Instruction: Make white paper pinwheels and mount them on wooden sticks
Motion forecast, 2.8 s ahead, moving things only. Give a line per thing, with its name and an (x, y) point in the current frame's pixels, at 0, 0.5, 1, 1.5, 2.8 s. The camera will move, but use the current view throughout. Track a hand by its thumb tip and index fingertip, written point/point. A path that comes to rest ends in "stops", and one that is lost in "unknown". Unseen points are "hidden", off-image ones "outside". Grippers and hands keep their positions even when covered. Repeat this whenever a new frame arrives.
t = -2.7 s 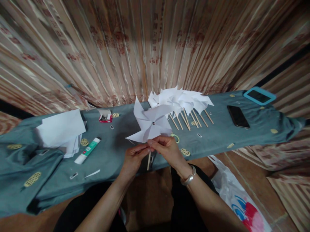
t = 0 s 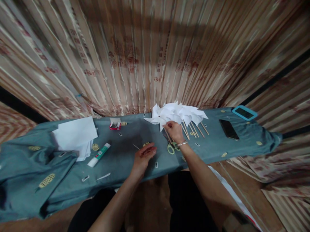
black smartphone: (229, 130) (229, 128) (210, 134) (138, 158) (131, 162)
left hand: (158, 150)/(154, 145) (158, 153)/(154, 148) (164, 145)/(162, 143) (125, 140)/(134, 133) (121, 145)/(137, 143)
right hand: (165, 125)/(166, 126) (222, 131)/(234, 131) unknown

